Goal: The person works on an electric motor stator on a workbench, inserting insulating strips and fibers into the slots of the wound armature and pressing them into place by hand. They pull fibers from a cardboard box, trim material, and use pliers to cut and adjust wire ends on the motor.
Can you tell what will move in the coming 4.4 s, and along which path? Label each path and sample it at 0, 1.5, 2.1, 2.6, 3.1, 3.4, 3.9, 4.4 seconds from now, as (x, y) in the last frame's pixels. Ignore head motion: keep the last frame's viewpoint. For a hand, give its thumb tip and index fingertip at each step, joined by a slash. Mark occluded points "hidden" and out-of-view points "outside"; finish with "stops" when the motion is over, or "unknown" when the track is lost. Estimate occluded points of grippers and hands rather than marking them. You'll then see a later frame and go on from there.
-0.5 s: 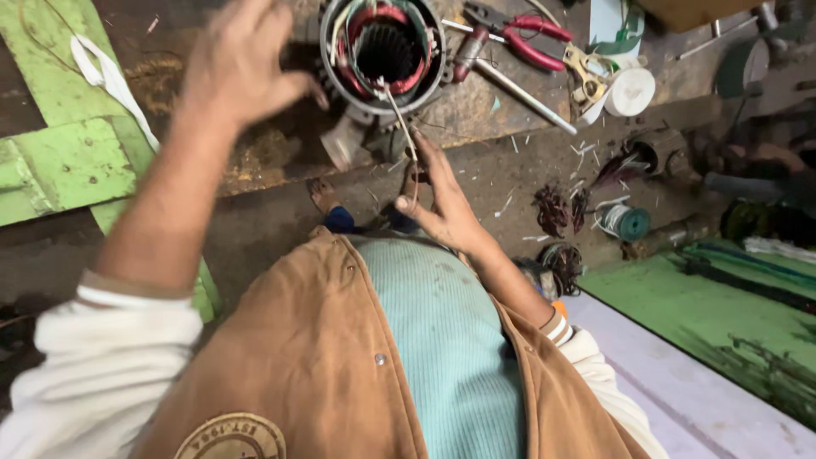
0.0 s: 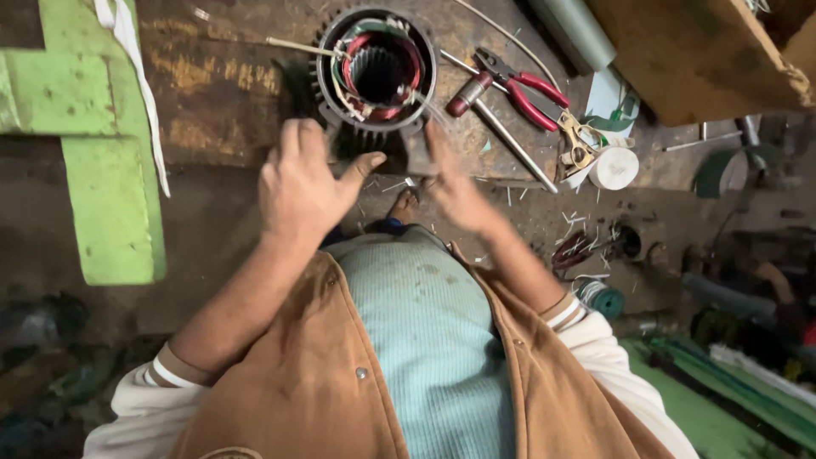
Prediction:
electric motor stator: (376, 70) (387, 54) stops
sleeved copper lead wires: (433, 112) (441, 129) (422, 142) (424, 143) stops
left hand: (378, 152)/(316, 126) (424, 123)/(425, 103) (415, 132)/(430, 100) (419, 134)/(452, 95) (423, 136)/(438, 122) (426, 135)/(437, 112) (427, 137)/(437, 119) (424, 139)/(433, 120)
right hand: (408, 174)/(420, 105) (435, 158)/(432, 151) (407, 163)/(414, 152) (409, 161)/(414, 158) (432, 165)/(439, 146) (431, 155)/(443, 138) (435, 164)/(445, 151) (438, 159)/(457, 151)

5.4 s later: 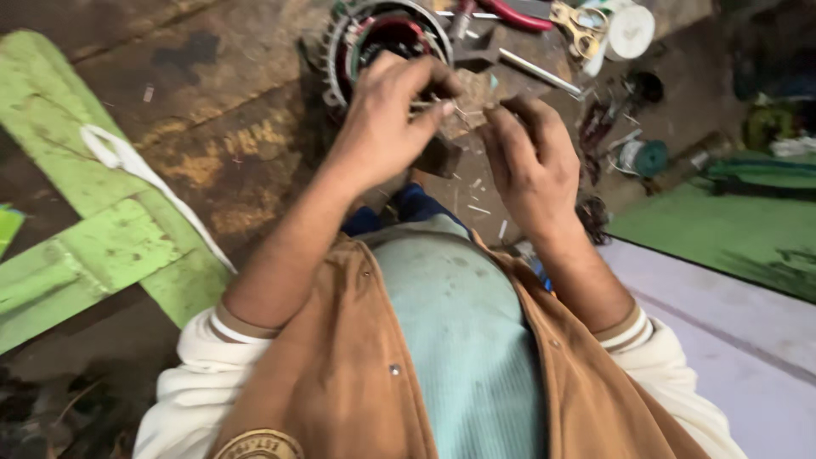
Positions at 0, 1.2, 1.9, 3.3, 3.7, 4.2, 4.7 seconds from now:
red-handled pliers: (507, 10) (507, 10) (507, 10) (507, 10) outside outside (489, 101)
left hand: (450, 108)/(448, 87) (446, 111)/(445, 87) (443, 114)/(446, 90) (439, 113)/(438, 92) (493, 121)/(474, 96) (470, 119)/(436, 112) (463, 126)/(449, 121)
right hand: (484, 128)/(498, 114) (469, 133)/(476, 113) (473, 151)/(470, 137) (497, 127)/(490, 111) (502, 3)/outside outside (513, 120)/(501, 111)

